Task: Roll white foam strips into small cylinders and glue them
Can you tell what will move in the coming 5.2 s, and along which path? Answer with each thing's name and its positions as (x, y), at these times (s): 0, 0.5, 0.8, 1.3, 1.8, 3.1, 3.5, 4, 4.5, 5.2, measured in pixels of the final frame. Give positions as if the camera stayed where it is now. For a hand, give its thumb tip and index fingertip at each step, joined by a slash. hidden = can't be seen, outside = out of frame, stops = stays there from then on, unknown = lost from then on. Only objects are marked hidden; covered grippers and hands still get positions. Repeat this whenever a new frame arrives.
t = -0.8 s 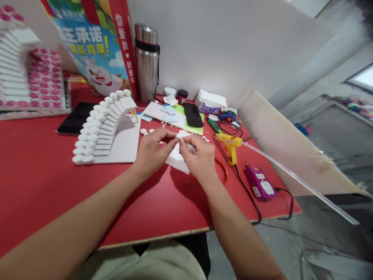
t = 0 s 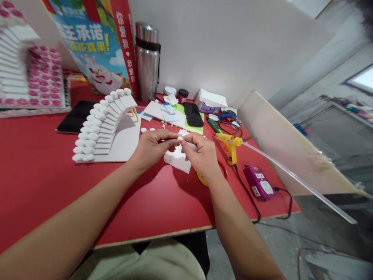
small rolled white foam strip: (180, 139) (179, 141) (179, 139) (186, 147) (178, 138) (179, 139) (179, 137) (185, 143) (180, 138) (184, 140)
right hand: (180, 141)/(180, 146) (179, 143)/(178, 146) (179, 141)/(178, 146) (187, 130)/(177, 139) (178, 139)/(172, 137) (181, 140)/(178, 146) (179, 138)/(178, 144) (185, 133)/(177, 136) (180, 139)/(173, 138) (183, 134)/(183, 144)

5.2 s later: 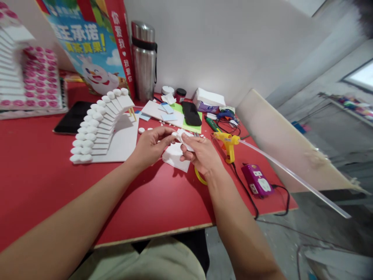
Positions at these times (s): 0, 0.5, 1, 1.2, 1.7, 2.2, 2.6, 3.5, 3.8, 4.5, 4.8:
small rolled white foam strip: (182, 139) (177, 136) (176, 135) (176, 134) (177, 139) (178, 137) (182, 140) (178, 135) (178, 134) (179, 137) (178, 138)
right hand: (180, 133)/(181, 144) (178, 138)/(178, 143) (178, 138)/(174, 140) (178, 138)/(174, 140) (179, 140)/(178, 144) (179, 138)/(180, 142) (189, 126)/(178, 135) (178, 137)/(175, 139) (180, 137)/(175, 143) stops

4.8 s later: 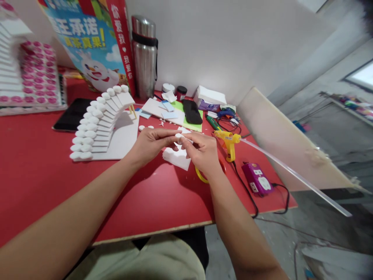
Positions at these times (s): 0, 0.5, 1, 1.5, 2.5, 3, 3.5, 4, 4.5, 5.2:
left hand: (184, 139)/(183, 137) (178, 134)/(181, 135) (179, 134)/(181, 133) (179, 134)/(180, 134) (180, 137)/(178, 136) (181, 143)/(176, 140) (179, 138)/(181, 136) stops
right hand: (182, 138)/(175, 140) (179, 134)/(175, 140) (182, 131)/(177, 134) (179, 135)/(176, 136) (181, 138)/(176, 143) (179, 141)/(174, 148) (179, 138)/(175, 146) (183, 131)/(178, 135) (180, 138)/(178, 140) (180, 134)/(180, 140)

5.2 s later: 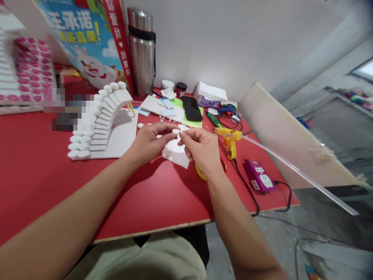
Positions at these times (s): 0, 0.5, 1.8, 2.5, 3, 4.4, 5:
left hand: (179, 134)/(181, 133) (182, 135)/(182, 133) (178, 134)/(179, 129) (178, 130)/(176, 131) (174, 130)/(174, 134) (179, 133)/(178, 130) (179, 133)/(179, 129)
right hand: (179, 132)/(179, 138) (181, 137)/(179, 140) (179, 136)/(175, 132) (179, 135)/(174, 129) (178, 135)/(174, 129) (186, 125)/(185, 132) (181, 130)/(182, 137)

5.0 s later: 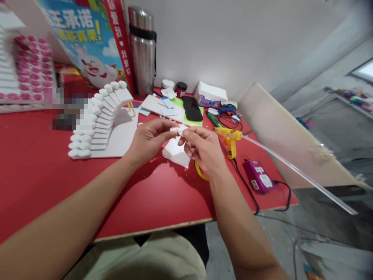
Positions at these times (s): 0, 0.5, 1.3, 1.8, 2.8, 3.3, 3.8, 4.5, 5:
small rolled white foam strip: (178, 131) (180, 132) (185, 138) (180, 138) (179, 135) (177, 133) stops
left hand: (180, 133)/(180, 128) (181, 132)/(181, 128) (182, 139)/(187, 139) (182, 138)/(186, 139) (179, 135)/(183, 133) (179, 135)/(184, 131) (180, 135)/(181, 133) (181, 135)/(179, 132) (182, 138)/(180, 136)
right hand: (182, 130)/(183, 137) (184, 133)/(184, 139) (188, 129)/(186, 137) (182, 135)/(186, 137) (187, 123)/(183, 134) (179, 133)/(182, 135) (178, 135)/(181, 136) (177, 136)/(176, 137) (179, 137)/(179, 141)

